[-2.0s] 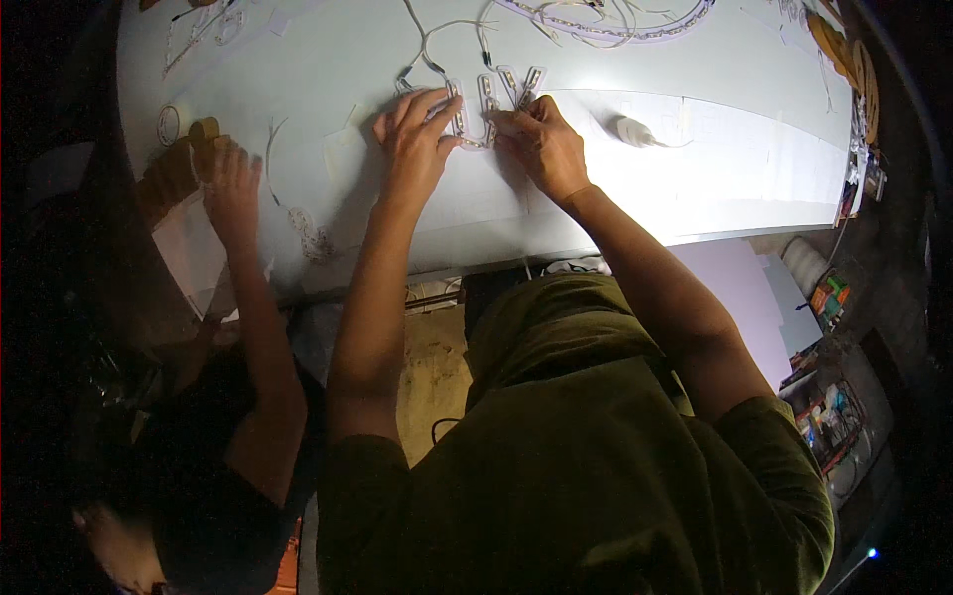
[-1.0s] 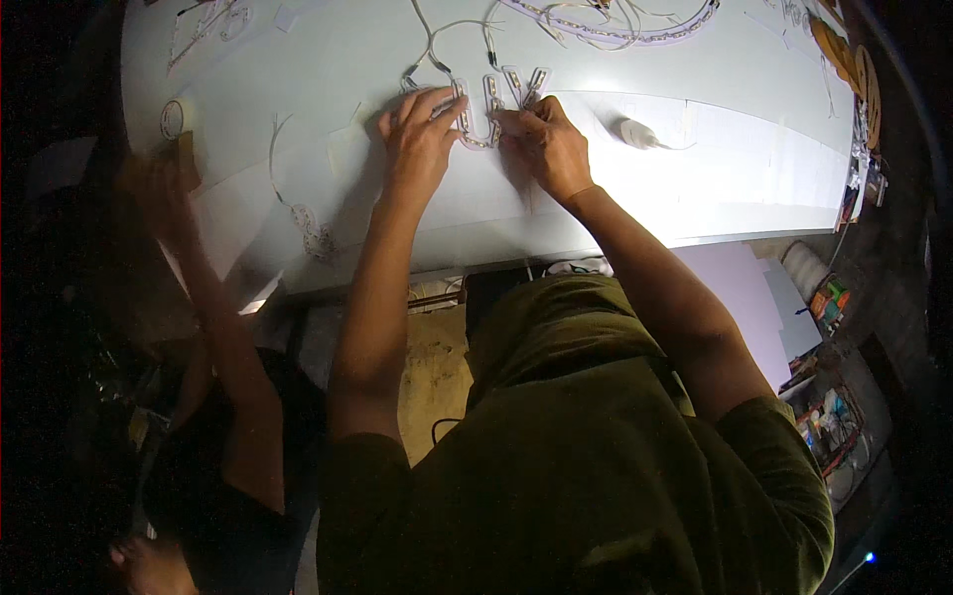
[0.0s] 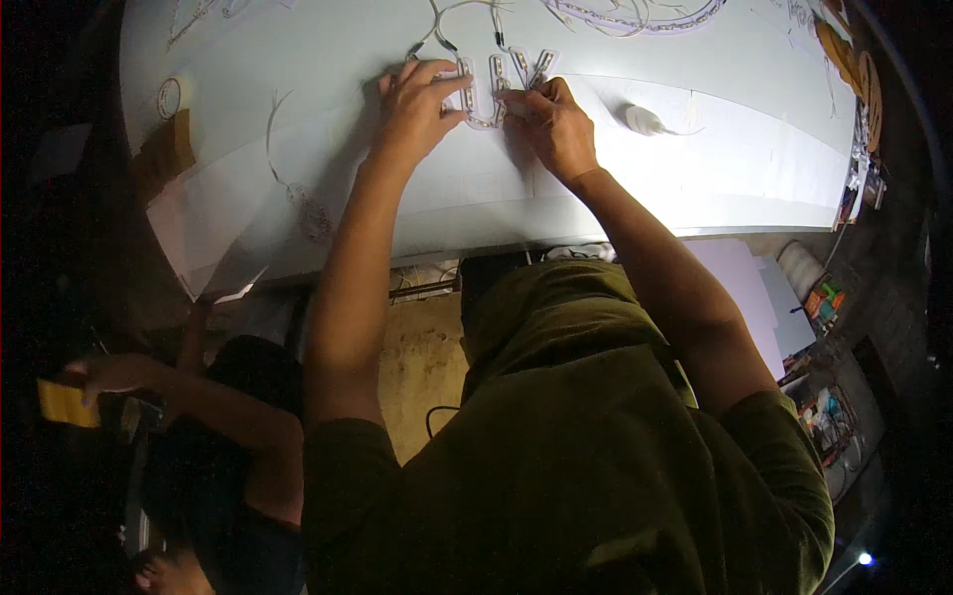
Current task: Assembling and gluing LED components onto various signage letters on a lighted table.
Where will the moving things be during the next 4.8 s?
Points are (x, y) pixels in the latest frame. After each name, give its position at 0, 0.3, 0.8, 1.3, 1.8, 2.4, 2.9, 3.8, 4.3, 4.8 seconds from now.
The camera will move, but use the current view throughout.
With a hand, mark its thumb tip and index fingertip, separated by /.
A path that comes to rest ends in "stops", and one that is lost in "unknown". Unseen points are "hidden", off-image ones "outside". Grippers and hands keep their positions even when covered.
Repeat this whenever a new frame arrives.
left hand: (457, 115)/(469, 82) (461, 118)/(470, 80) (462, 119)/(470, 80) (461, 117)/(468, 80) (461, 117)/(470, 78) (463, 121)/(470, 83) (463, 121)/(470, 82) (466, 123)/(461, 76) (477, 113)/(503, 79) (462, 124)/(497, 84)
right hand: (515, 120)/(502, 94) (516, 121)/(503, 95) (514, 121)/(502, 95) (511, 121)/(505, 95) (512, 120)/(504, 95) (514, 121)/(503, 95) (514, 123)/(501, 97) (521, 121)/(509, 97) (520, 119)/(510, 94) (626, 169)/(641, 156)

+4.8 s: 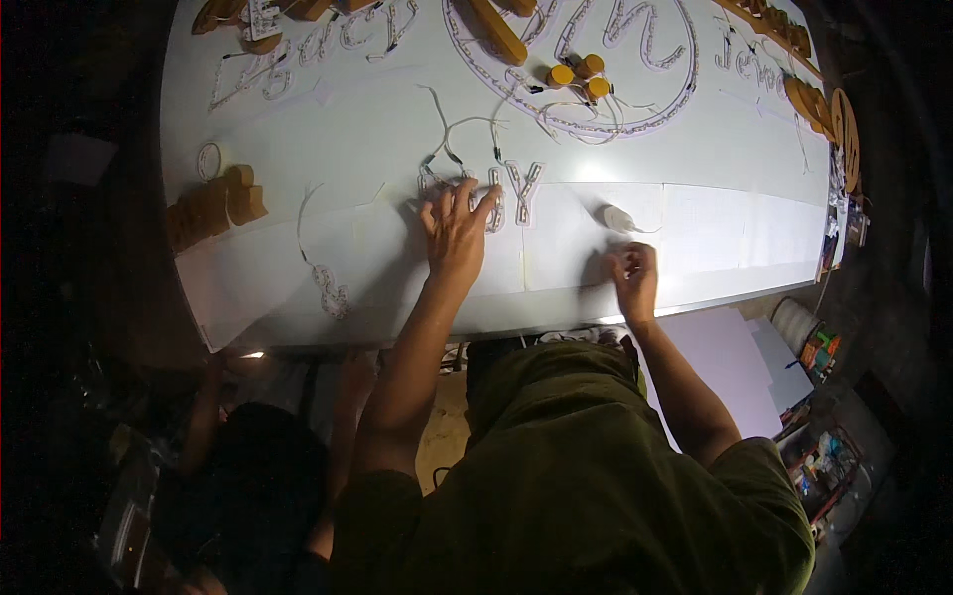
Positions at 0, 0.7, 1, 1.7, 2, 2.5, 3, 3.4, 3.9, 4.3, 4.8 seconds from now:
small white glue bottle with thin nozzle: (618, 219) (619, 205) (611, 162) (580, 144) (573, 144) (565, 141) (564, 136) (563, 133) (564, 128) (545, 129) (541, 135)
right hand: (608, 259)/(621, 245) (609, 215)/(613, 192) (609, 181)/(601, 149) (585, 156)/(575, 131) (582, 155)/(568, 128) (575, 152)/(560, 128) (576, 146)/(559, 124) (576, 145)/(558, 124) (576, 139)/(559, 116) (554, 139)/(539, 120) (549, 146)/(534, 129)

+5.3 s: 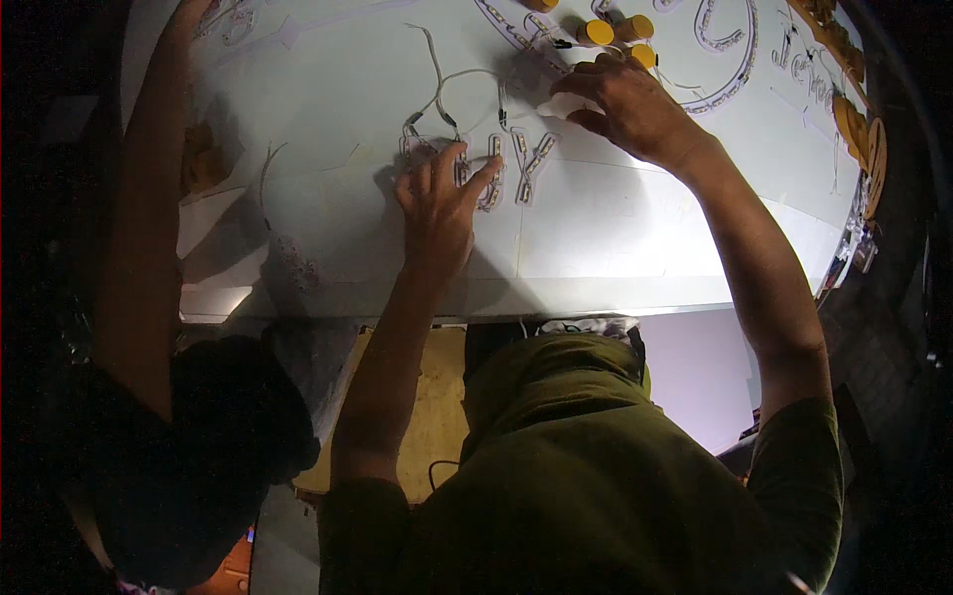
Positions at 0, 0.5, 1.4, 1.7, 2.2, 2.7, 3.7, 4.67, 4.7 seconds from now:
small white glue bottle with thin nozzle: (567, 106) (612, 120) (664, 199) stops
left hand: (459, 195)/(494, 161) (450, 198)/(495, 164) (445, 191)/(486, 159) (447, 189)/(484, 157) (453, 183)/(482, 147) (475, 190)/(503, 157) (511, 194)/(516, 148) stops
right hand: (574, 115)/(561, 93) (608, 136)/(596, 95) (645, 209)/(669, 204) (580, 240)/(600, 212) (553, 212)/(570, 171) (534, 197)/(556, 131) (547, 177)/(553, 131) (537, 177)/(546, 132) (537, 177)/(546, 132)

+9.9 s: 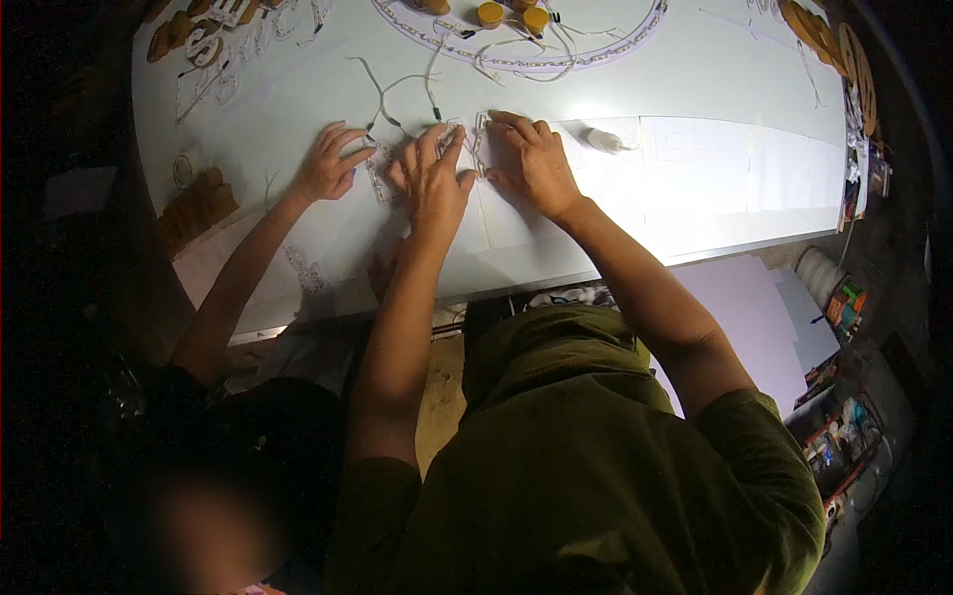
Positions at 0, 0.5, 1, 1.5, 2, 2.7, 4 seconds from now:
small white glue bottle with thin nozzle: (603, 141) (603, 141) (603, 141) (603, 141) (603, 141) (600, 143) (570, 79)
left hand: (470, 176)/(460, 130) (471, 178)/(461, 130) (474, 175)/(463, 130) (474, 173)/(475, 127) (469, 169)/(479, 127) stops
right hand: (500, 174)/(495, 126) (497, 176)/(490, 119) (499, 171)/(490, 115) (499, 172)/(489, 112) (563, 210)/(561, 176) (593, 158)/(595, 128) (586, 92)/(566, 69)

